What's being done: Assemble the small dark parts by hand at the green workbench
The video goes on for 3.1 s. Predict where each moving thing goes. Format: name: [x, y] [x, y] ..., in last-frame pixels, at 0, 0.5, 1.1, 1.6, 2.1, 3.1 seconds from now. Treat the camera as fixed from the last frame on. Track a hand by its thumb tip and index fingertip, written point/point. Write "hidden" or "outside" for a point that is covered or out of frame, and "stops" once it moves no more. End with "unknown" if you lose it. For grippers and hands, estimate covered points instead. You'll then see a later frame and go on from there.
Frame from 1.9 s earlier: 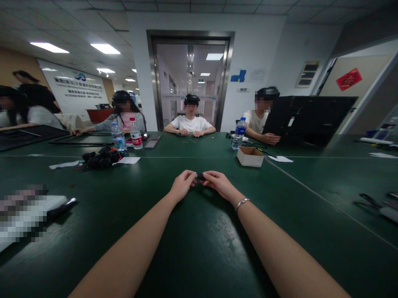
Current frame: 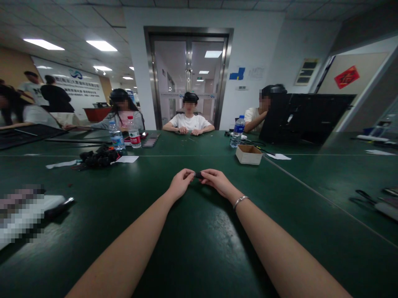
left hand: [194, 175]/[195, 174] [193, 174]/[192, 171] [194, 177]/[194, 173] [193, 170]/[192, 183] stops

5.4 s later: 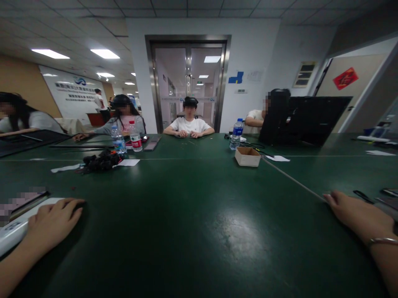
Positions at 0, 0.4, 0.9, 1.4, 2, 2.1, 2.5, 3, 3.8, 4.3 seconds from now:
small black capped part with metal tip: [80, 204] [114, 201] [178, 186] [185, 181] [193, 176] [195, 177] [201, 178] stops
left hand: [83, 205]/[89, 205] [118, 199]/[122, 198] [177, 187]/[180, 186] [188, 181]/[190, 181] [192, 172]/[192, 169] [195, 172]/[195, 170] [194, 173]/[191, 171] [197, 175]/[194, 174] [197, 176]/[195, 175] [196, 175]/[194, 178]
right hand: [328, 195]/[331, 203] [317, 192]/[319, 199] [315, 193]/[319, 200] [290, 183]/[294, 171] [190, 180]/[191, 177] [192, 179]/[193, 177] [199, 182]/[199, 177] stops

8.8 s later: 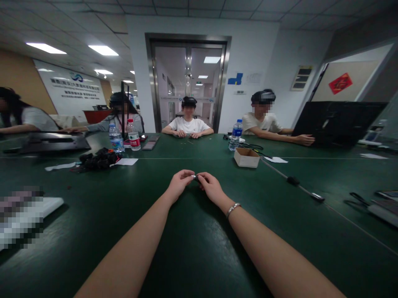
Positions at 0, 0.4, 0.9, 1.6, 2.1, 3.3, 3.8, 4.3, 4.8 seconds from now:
left hand: [194, 177]/[194, 174] [194, 174]/[193, 175] [194, 175]/[194, 175] [196, 175]/[194, 178] [196, 173]/[192, 184] [193, 175]/[193, 181] [191, 175]/[192, 179] [192, 175]/[191, 184] [192, 173]/[191, 184]

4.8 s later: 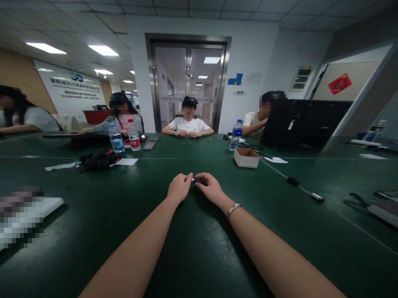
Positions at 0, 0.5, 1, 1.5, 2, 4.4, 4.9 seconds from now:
small black round cap: [293, 181] [293, 181] [293, 181] [293, 181] [293, 181] [228, 185] [204, 182]
left hand: [192, 173]/[191, 184] [192, 173]/[190, 183] [193, 175]/[191, 183] [194, 174]/[190, 185] [198, 175]/[199, 174] unknown
right hand: [196, 184]/[195, 178] [197, 185]/[193, 179] [197, 185]/[194, 179] [196, 186]/[193, 179] [196, 181]/[199, 167] [233, 187]/[224, 184] [206, 184]/[200, 181]

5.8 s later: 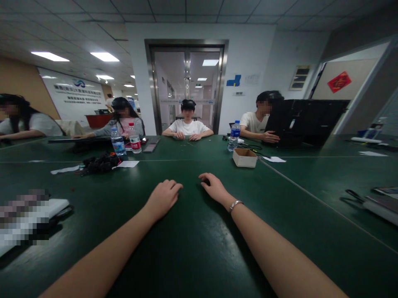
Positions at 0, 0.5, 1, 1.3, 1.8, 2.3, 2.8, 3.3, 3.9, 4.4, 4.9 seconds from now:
small black part with metal tip: hidden hidden [194, 186] [194, 186] [192, 180] stops
small black round cap: [205, 180] [215, 177] [210, 177] [206, 179] [198, 178] stops
left hand: [176, 194]/[181, 189] [211, 188]/[208, 188] [194, 187]/[193, 186] [198, 187]/[195, 185] [193, 182]/[193, 180] [190, 175]/[188, 186] [189, 174]/[186, 188] [191, 176]/[189, 183] [192, 183]/[192, 178] [191, 178]/[191, 183] [191, 177]/[191, 184]
right hand: [203, 183]/[199, 179] [217, 172]/[216, 170] [210, 175]/[211, 172] [202, 174]/[203, 176] [199, 183]/[197, 177] [196, 185]/[197, 178] [197, 185]/[197, 178] [198, 184]/[198, 176] stops

